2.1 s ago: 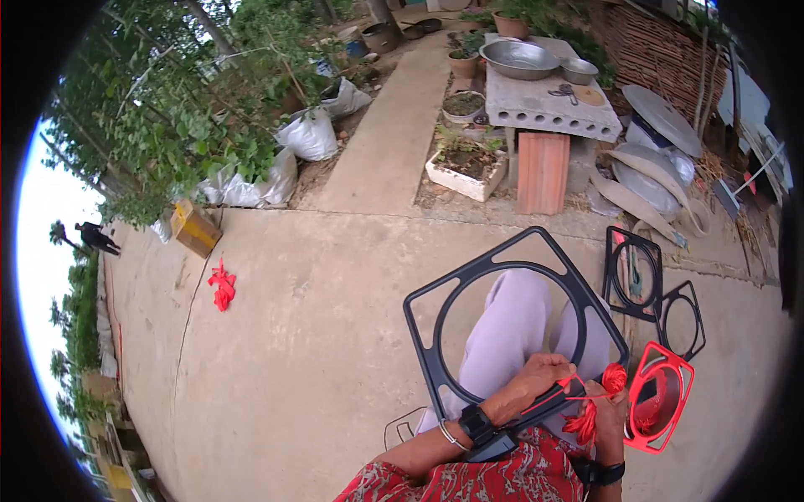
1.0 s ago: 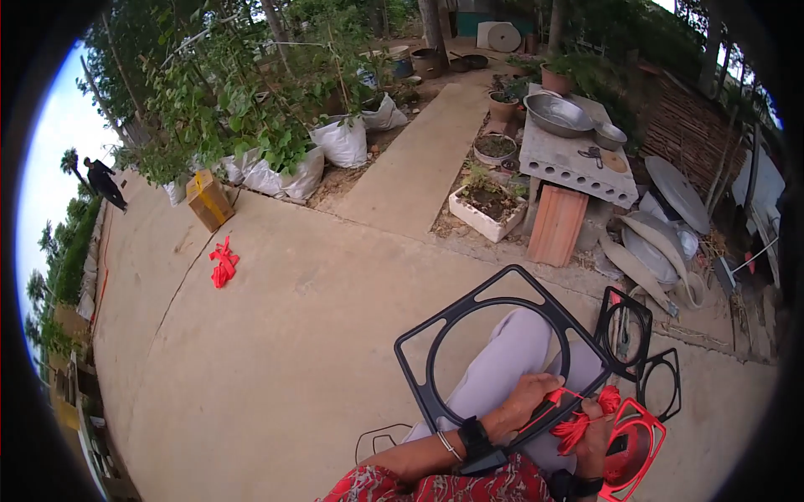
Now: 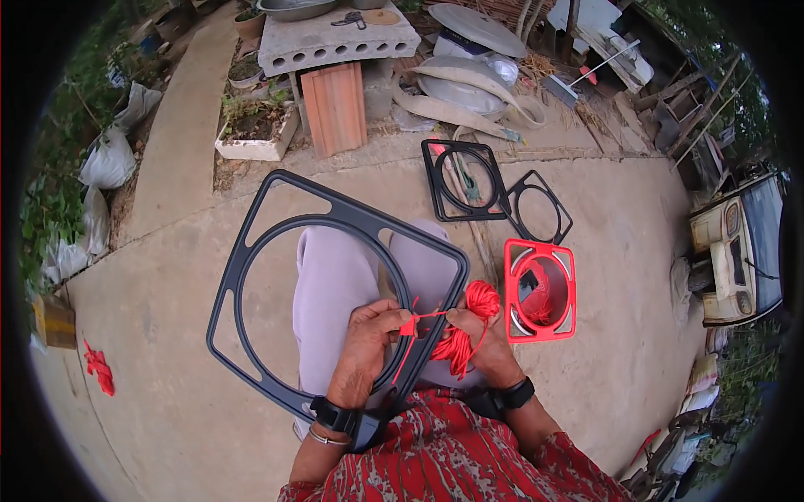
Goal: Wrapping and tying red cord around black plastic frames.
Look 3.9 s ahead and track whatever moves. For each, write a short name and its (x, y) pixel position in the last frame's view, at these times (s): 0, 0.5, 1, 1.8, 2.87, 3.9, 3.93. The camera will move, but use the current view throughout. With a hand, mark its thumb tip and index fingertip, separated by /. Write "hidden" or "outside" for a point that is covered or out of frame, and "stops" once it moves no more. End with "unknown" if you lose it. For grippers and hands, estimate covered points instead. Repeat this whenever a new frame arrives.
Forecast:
black square plastic frame with round opening: (330, 305) (340, 304) (341, 304) (337, 308) (335, 305) (359, 307) (350, 308)
bundle of red cord: (469, 325) (479, 341) (473, 354) (473, 353) (489, 331) (497, 336) (492, 337)
left hand: (406, 312)/(407, 316) (412, 320)/(416, 324) (416, 318)/(418, 324) (406, 307)/(419, 319) (434, 310)/(433, 325) (442, 317)/(442, 333) (437, 319)/(438, 334)
right hand: (452, 313)/(457, 311) (457, 336)/(463, 337) (454, 349)/(455, 347) (455, 351)/(454, 349) (463, 323)/(462, 323) (481, 332)/(482, 329) (477, 334)/(480, 331)

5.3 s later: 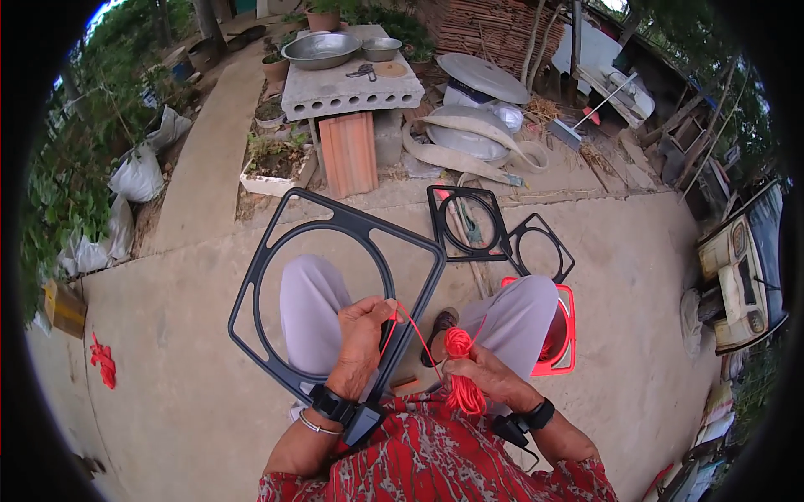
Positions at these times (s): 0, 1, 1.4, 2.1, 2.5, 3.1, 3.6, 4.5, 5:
black square plastic frame with round opening: (329, 301) (269, 314) (243, 329) (271, 331) (266, 326) (268, 317) (311, 292) (360, 297) (322, 315)
bundle of red cord: (462, 370) (379, 286) (329, 301) (338, 300) (352, 297) (405, 249) (513, 231) (475, 282) (366, 337)
left hand: (394, 302)/(399, 311) (377, 303)/(378, 299) (324, 299)/(329, 298) (329, 304)/(336, 302) (335, 306)/(341, 301) (347, 320)/(352, 317) (333, 283)/(345, 283) (329, 302)/(355, 318) (305, 326)/(330, 339)
right hand: (452, 359)/(451, 359) (382, 271)/(376, 255) (311, 267)/(310, 263) (323, 263)/(324, 255) (357, 264)/(365, 292) (422, 225)/(398, 227) (526, 210)/(512, 216) (471, 274)/(469, 268) (350, 341)/(350, 330)

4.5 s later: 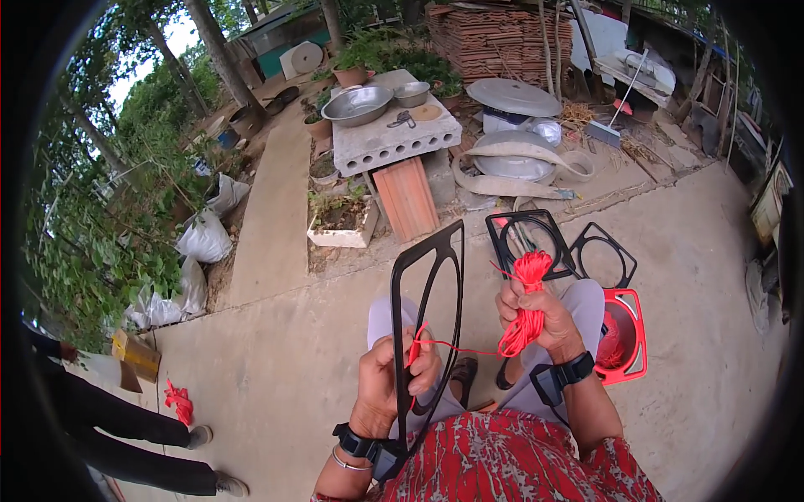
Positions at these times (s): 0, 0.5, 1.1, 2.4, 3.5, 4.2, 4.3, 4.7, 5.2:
black square plastic frame with round opening: (427, 329) (397, 348) (411, 347) (403, 333) (398, 339) (401, 334) (399, 339) (391, 344) (413, 338)
bundle of red cord: (526, 302) (437, 362) (457, 353) (408, 351) (402, 347) (408, 343) (418, 341) (422, 366) (353, 333)
left hand: (402, 335)/(424, 346) (383, 358)/(405, 367) (388, 363)/(409, 378) (356, 378)/(345, 361) (350, 366)/(353, 360) (355, 364)/(358, 371) (350, 364)/(354, 371) (340, 367)/(344, 375) (375, 367)/(377, 373)
right hand: (521, 296)/(519, 292) (423, 367)/(422, 359) (443, 355)/(447, 343) (388, 357)/(386, 357) (385, 353)/(381, 355) (390, 347)/(391, 348) (401, 339)/(409, 331) (425, 360)/(411, 357) (365, 343)/(356, 320)

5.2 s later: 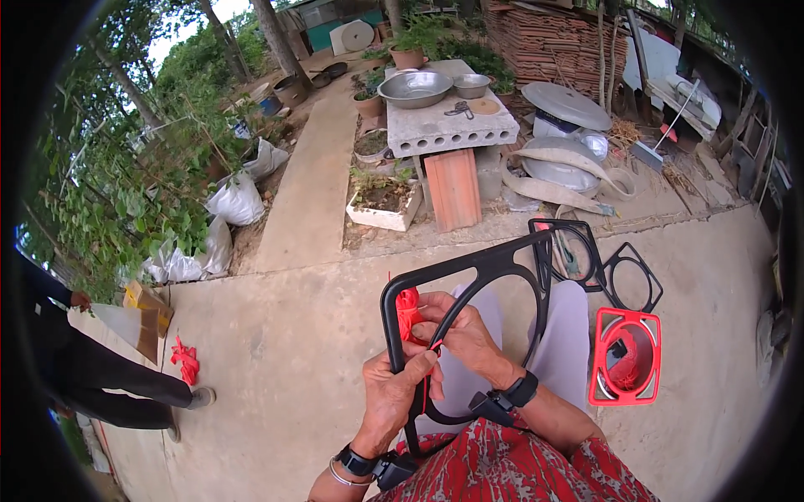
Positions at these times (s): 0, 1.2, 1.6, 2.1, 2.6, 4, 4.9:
black square plastic frame with round opening: (475, 329) (496, 334) (502, 334) (510, 333) (476, 330) (470, 330) (492, 321)
bundle of red cord: (408, 316) (469, 302) (477, 304) (499, 297) (491, 355) (532, 352) (423, 313)
left hand: (431, 355)/(432, 360) (470, 316)/(477, 319) (481, 319)/(487, 325) (485, 321)/(490, 328) (438, 329)/(438, 332) (411, 338)/(417, 350) (429, 347)/(433, 357)
right hand: (419, 328)/(412, 303) (463, 283)/(466, 286) (500, 295)/(473, 298) (517, 297)/(522, 273) (519, 310)/(493, 312) (516, 355)/(522, 343) (429, 333)/(420, 306)

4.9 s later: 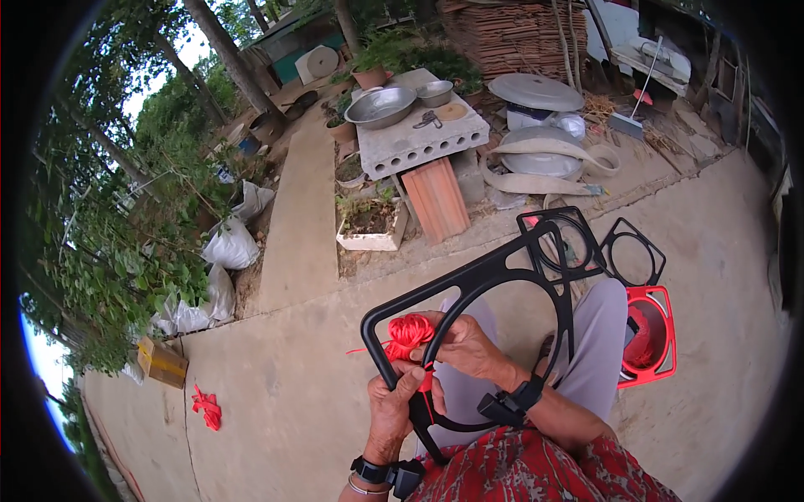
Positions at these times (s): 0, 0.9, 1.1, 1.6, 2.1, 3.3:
black square plastic frame with round opening: (477, 334) (480, 343) (474, 347) (468, 354) (455, 358) (476, 341)
bundle of red cord: (408, 336) (426, 328) (427, 334) (429, 325) (542, 370) (408, 333)
left hand: (418, 369)/(425, 377) (431, 341)/(440, 340) (429, 345)/(436, 343) (433, 344)/(441, 353) (414, 353)/(416, 352) (427, 373)/(430, 375)
right hand: (417, 355)/(405, 330) (439, 347)/(459, 307) (428, 344)/(438, 304) (427, 335)/(428, 326) (548, 322)/(524, 350) (421, 337)/(412, 324)

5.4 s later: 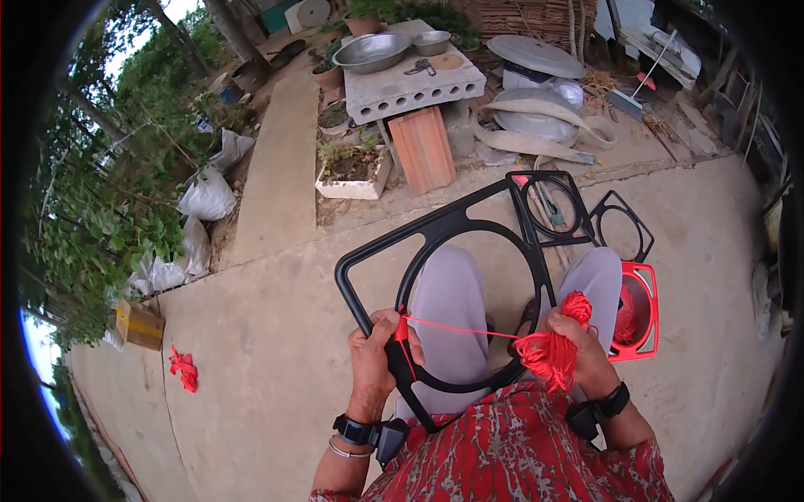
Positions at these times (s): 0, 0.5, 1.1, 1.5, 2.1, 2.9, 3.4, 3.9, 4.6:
bundle of red cord: (557, 341) (516, 285) (549, 269) (493, 294) (429, 317) (435, 327) (439, 329) (432, 327) (428, 331)
left hand: (388, 315)/(403, 318) (389, 310)/(406, 320) (363, 311)/(389, 314) (375, 314)/(393, 323) (383, 316)/(395, 331) (380, 316)/(394, 328) (383, 316)/(401, 321) (377, 315)/(393, 322) (384, 315)/(393, 311)
right hand: (554, 315)/(552, 322) (526, 284)/(521, 273) (564, 234)/(543, 257) (473, 295)/(479, 285) (405, 316)/(405, 323) (411, 325)/(409, 334) (413, 328)/(412, 334) (407, 322)/(403, 327) (407, 321)/(404, 327)

